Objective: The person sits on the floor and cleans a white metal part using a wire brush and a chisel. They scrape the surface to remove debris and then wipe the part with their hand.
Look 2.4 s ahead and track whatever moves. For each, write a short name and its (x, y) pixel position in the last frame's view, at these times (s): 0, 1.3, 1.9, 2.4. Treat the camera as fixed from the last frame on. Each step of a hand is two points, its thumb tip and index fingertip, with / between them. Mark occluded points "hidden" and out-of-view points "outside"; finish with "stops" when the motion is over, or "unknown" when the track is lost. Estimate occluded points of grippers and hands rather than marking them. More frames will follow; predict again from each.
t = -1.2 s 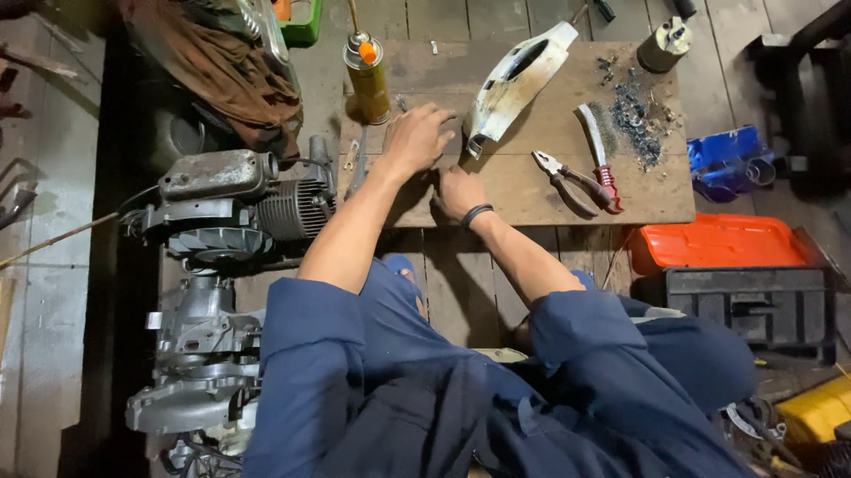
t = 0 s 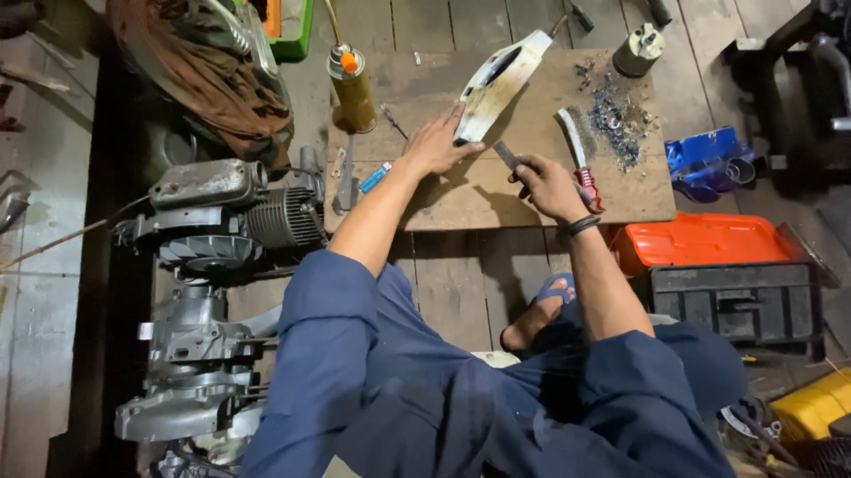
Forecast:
flat metal file-like chisel: (521, 171) (541, 125) (554, 119) (560, 89)
left hand: (486, 148)/(463, 105) (473, 145)/(469, 131) (474, 142)/(470, 129) (465, 147)/(468, 127)
right hand: (518, 165)/(513, 158) (542, 138)/(557, 117) (538, 128)/(545, 124) (531, 90)/(537, 96)

